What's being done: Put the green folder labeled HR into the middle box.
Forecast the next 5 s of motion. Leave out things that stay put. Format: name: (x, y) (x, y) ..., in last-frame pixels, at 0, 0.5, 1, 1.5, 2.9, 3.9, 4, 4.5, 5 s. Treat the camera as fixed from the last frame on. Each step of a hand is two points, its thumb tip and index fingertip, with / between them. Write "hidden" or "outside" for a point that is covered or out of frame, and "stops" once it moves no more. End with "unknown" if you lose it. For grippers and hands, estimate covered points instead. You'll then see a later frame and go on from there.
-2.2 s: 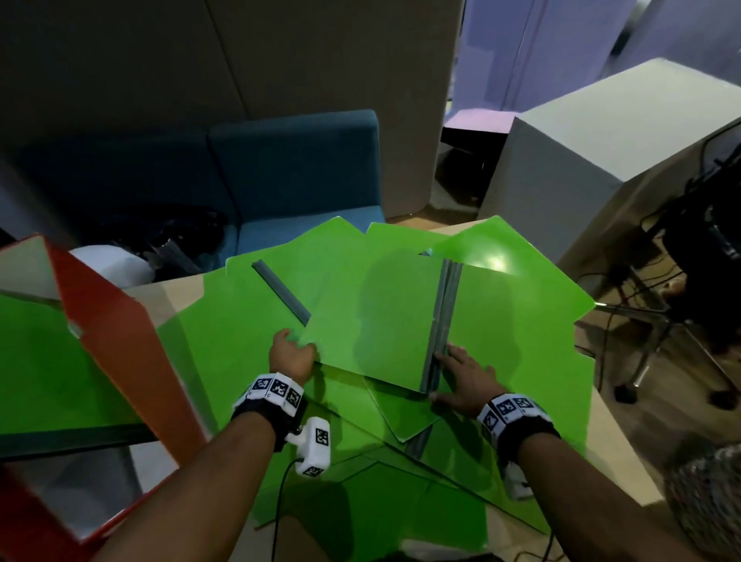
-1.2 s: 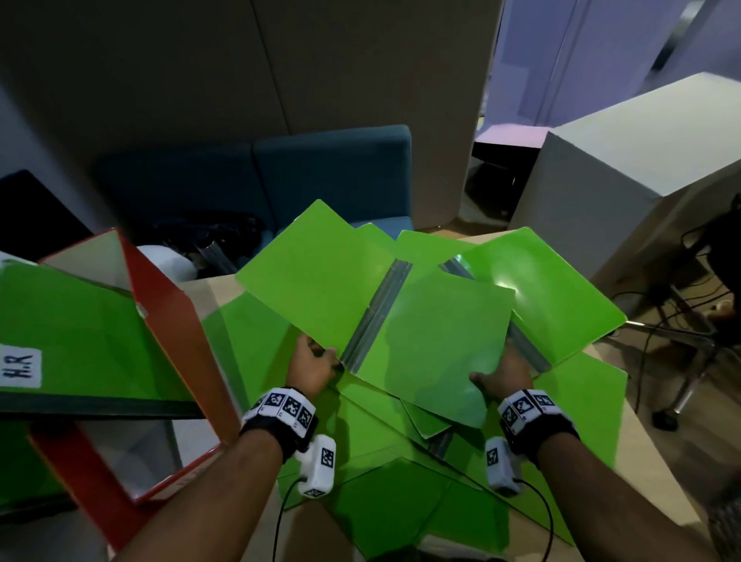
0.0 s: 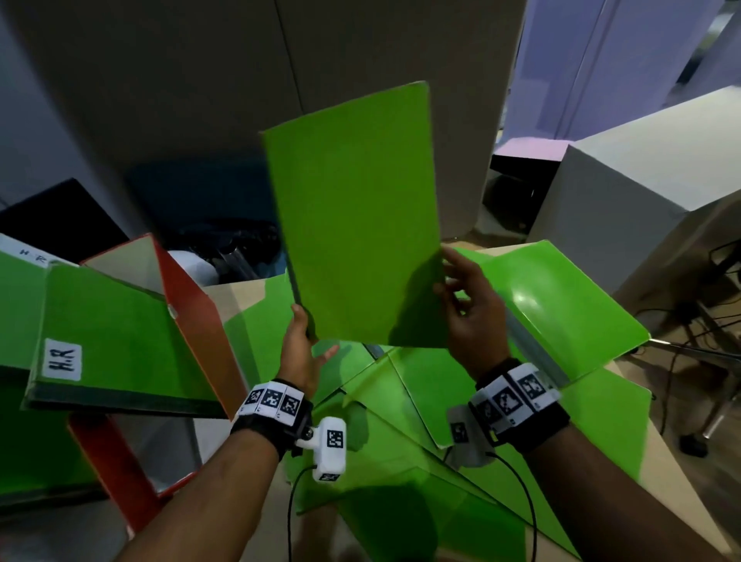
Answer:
green folder with black H.R label: (359, 220) (288, 248) (255, 247) (340, 238) (362, 303) (216, 236) (142, 205) outside (85, 336)
left hand: (298, 304)/(307, 305) (248, 292)/(288, 287) (255, 270)/(294, 276) (257, 256)/(256, 250) (331, 258)/(348, 249) (80, 250)/(53, 228) outside outside (32, 392)/(2, 363)
right hand: (440, 290)/(442, 252) (389, 323)/(379, 289) (381, 337)/(350, 309) (455, 275)/(434, 263) (377, 351)/(368, 299) (281, 322)/(301, 265) (220, 337)/(232, 270) (43, 421)/(16, 362) (123, 386)/(153, 379)

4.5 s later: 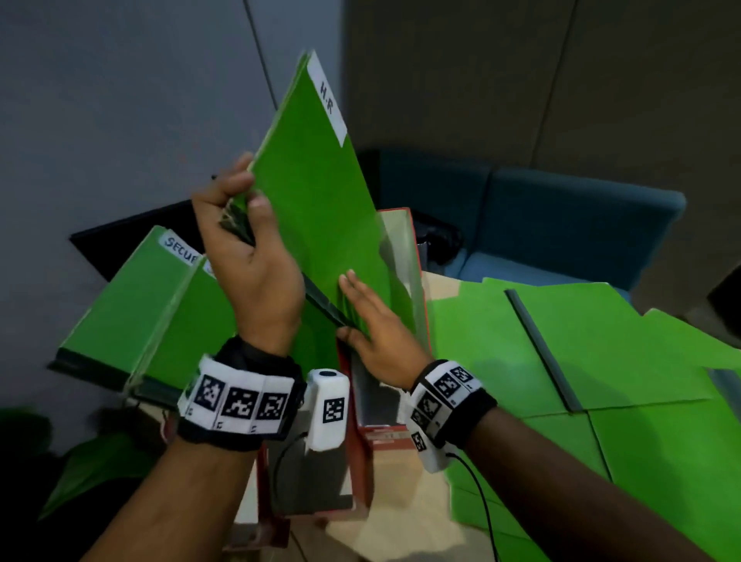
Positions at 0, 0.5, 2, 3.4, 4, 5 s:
green folder with black H.R label: (318, 209) (357, 275) (369, 285) stops
green folder with red H.R label and blank sticker: (542, 350) (542, 350) (542, 350) (554, 371) (551, 369) (552, 364)
left hand: (262, 203)/(252, 183) (344, 305)/(331, 274) (600, 393)/(603, 380) (528, 463)/(521, 412) (523, 463)/(520, 414) (515, 462)/(522, 415)
right hand: (340, 329)/(340, 277) (367, 326)/(378, 330) (628, 426)/(624, 401) (586, 436)/(589, 414) (579, 449)/(587, 419) (571, 443)/(569, 400)

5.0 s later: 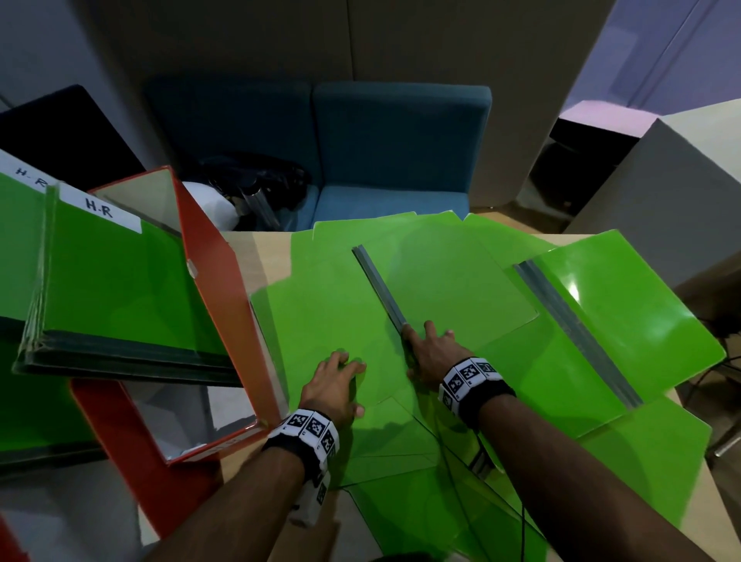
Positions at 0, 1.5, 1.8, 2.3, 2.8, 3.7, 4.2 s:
green folder with red H.R label and blank sticker: (386, 299) (386, 298) (389, 295) (406, 301) (388, 295) (437, 170) (485, 191)
left hand: (362, 411)/(363, 362) (365, 387)/(361, 356) (334, 364)/(304, 339) (324, 343)/(300, 348) (280, 289)/(278, 278) (342, 230)/(361, 237) (350, 275)/(381, 284)
right hand: (408, 372)/(403, 331) (411, 348)/(406, 339) (413, 354)/(411, 340) (425, 384)/(400, 352) (431, 350)/(417, 322) (470, 271)/(465, 268) (532, 281)/(519, 266)

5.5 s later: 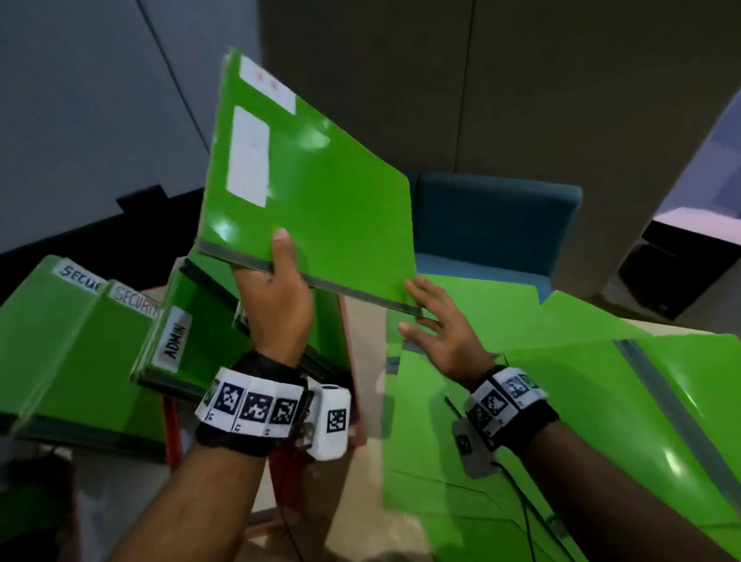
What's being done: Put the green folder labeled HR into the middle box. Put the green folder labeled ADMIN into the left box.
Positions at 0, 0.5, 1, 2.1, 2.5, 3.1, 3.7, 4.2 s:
green folder with red H.R label and blank sticker: (310, 191) (234, 244) (291, 293) (296, 302) stops
green folder with red ADMIN label: (660, 411) (660, 411) (660, 411) (660, 411) (697, 426) (636, 416) (601, 421) (544, 368)
left hand: (285, 232)/(262, 223) (198, 263)/(142, 220) (266, 327)/(245, 295) (488, 329)/(490, 325) (528, 398)/(526, 395) (510, 427)/(484, 425) (462, 400)/(449, 407) (473, 342)/(493, 354)
right hand: (401, 324)/(407, 282) (262, 345)/(272, 309) (298, 356)/(294, 323) (514, 376)/(502, 361) (567, 485)/(584, 441) (541, 487)/(535, 460) (505, 457)/(508, 434) (500, 372)/(490, 346)

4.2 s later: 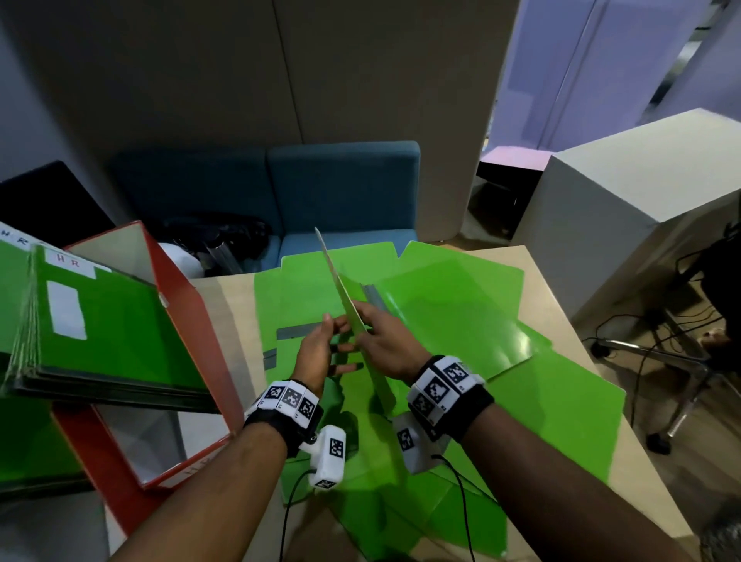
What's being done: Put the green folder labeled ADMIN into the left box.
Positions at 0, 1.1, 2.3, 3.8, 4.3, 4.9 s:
green folder with red ADMIN label: (388, 319) (333, 289) outside outside outside (5, 439)
left hand: (328, 313)/(351, 318) (280, 311)/(278, 298) outside outside outside (64, 359)/(72, 345)
right hand: (351, 335)/(339, 312) (402, 299)/(411, 262) outside outside (15, 500)/outside (138, 382)/(117, 387)

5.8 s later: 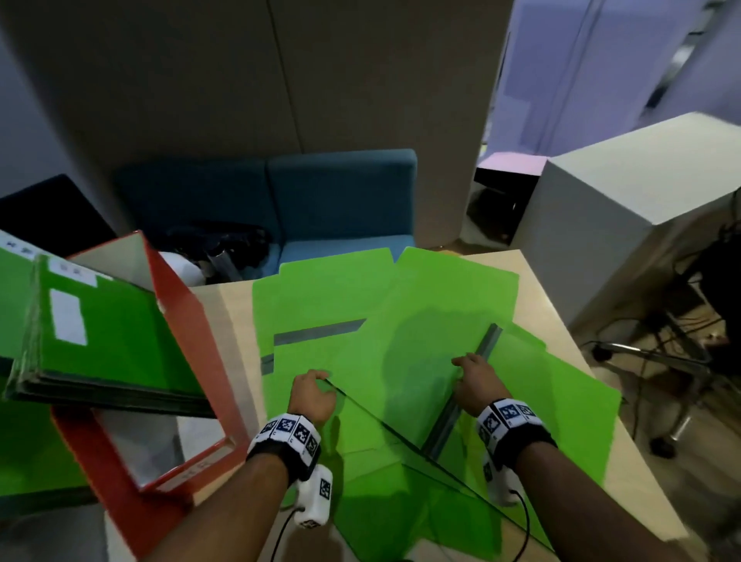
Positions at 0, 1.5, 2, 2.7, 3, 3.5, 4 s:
green folder with black ADMIN label: (457, 388) (348, 337) (401, 356) (388, 381) (372, 368) (384, 294) (382, 348)
left hand: (332, 395)/(329, 378) (318, 360)/(334, 340) (376, 439)/(386, 387) (321, 390)/(328, 393) (296, 362)/(304, 355) (292, 300)/(309, 302) (335, 366)/(315, 353)
right hand: (462, 382)/(454, 359) (429, 337)/(425, 348) (449, 339)/(467, 323) (439, 388)/(439, 353) (457, 396)/(422, 364) (450, 316)/(446, 312) (443, 322)/(441, 317)

